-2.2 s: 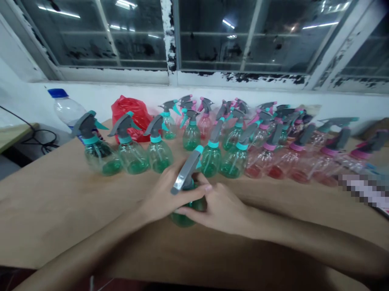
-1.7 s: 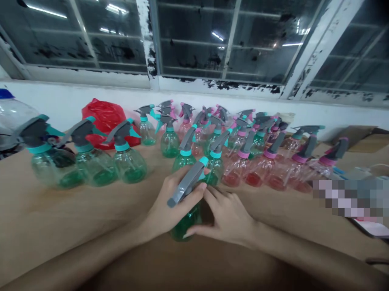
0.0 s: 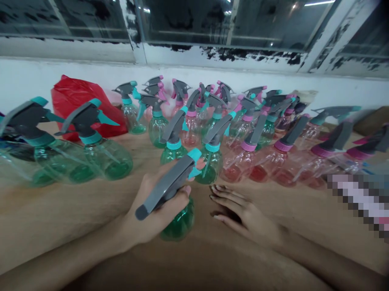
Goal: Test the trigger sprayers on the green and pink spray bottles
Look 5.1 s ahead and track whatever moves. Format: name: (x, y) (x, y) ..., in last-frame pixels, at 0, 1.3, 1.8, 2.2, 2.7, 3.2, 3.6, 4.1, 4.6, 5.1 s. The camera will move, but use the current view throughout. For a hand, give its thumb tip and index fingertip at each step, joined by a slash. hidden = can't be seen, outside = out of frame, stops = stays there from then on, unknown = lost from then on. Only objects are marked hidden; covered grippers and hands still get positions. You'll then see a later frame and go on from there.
left hand: (187, 189)/(186, 191) (188, 193)/(200, 186) (184, 192)/(190, 193) (187, 194)/(201, 182) (186, 193)/(204, 181) (186, 192)/(196, 189) (188, 188)/(191, 189) (189, 188)/(192, 187) (188, 191)/(203, 184) (189, 192)/(206, 189)

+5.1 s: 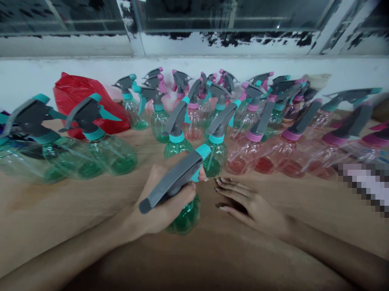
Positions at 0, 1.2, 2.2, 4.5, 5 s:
green spray bottle: (180, 200) (183, 199) (183, 199) (143, 148) (143, 148)
green spray bottle: (177, 144) (177, 144) (177, 144) (175, 154) (166, 182)
left hand: (193, 184)/(210, 181) (194, 184)/(213, 169) (201, 182)/(204, 164) (145, 141)/(141, 136) (142, 148)/(137, 137)
right hand: (225, 209)/(215, 190) (225, 210)/(216, 190) (225, 210)/(215, 190) (166, 163)/(186, 141) (157, 198)/(185, 176)

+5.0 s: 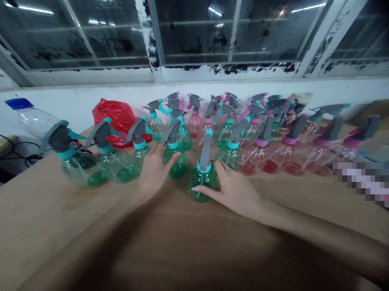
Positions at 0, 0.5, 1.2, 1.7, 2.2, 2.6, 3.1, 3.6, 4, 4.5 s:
green spray bottle: (204, 175) (211, 192) (246, 181) (250, 173) (243, 175) (241, 177) (244, 171) (242, 172) (241, 174) (232, 171)
left hand: (177, 152)/(171, 145) (221, 198)/(210, 160) (243, 170)/(246, 163) (244, 172)/(246, 170) (242, 171)/(246, 161) (238, 174)/(243, 170) (240, 173)/(248, 160) (235, 178)/(245, 170) (235, 177)/(244, 166) (225, 167)/(230, 156)
right hand: (196, 187)/(211, 173) (199, 209)/(213, 184) (247, 210)/(237, 186) (250, 199)/(240, 194) stops

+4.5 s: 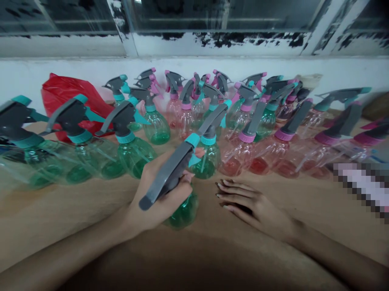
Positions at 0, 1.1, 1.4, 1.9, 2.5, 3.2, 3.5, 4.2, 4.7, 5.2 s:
left hand: (188, 177)/(197, 161) (185, 178)/(190, 180) (189, 178)/(202, 165) (190, 177)/(203, 160) (186, 179)/(199, 172) (188, 176)/(202, 158) (189, 172)/(201, 155) (187, 175)/(196, 172) (191, 172)/(199, 171) (196, 181)/(191, 180)

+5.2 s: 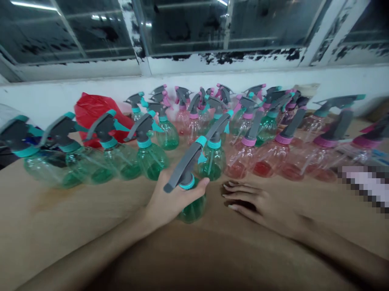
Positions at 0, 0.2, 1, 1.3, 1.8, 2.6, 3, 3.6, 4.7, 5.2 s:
green spray bottle: (189, 188) (187, 192) (178, 165) (181, 155) (180, 152) (180, 148) stops
green spray bottle: (213, 151) (213, 151) (213, 151) (213, 152) (214, 163) (211, 213) (207, 195) hidden (212, 190) (211, 191)
left hand: (205, 178)/(201, 178) (203, 193)/(198, 182) (187, 164)/(177, 155) (189, 153)/(179, 148) (185, 158)/(175, 143) (230, 197)/(238, 172) (216, 177)/(227, 159) unknown
right hand: (233, 207)/(222, 200) (230, 181)/(225, 176) (202, 154)/(217, 151) (203, 155)/(217, 154) (205, 169)/(217, 157) (194, 263)/(204, 197) (235, 222)/(228, 195) (236, 215)/(226, 195) (240, 216)/(228, 196) (240, 216)/(228, 197)

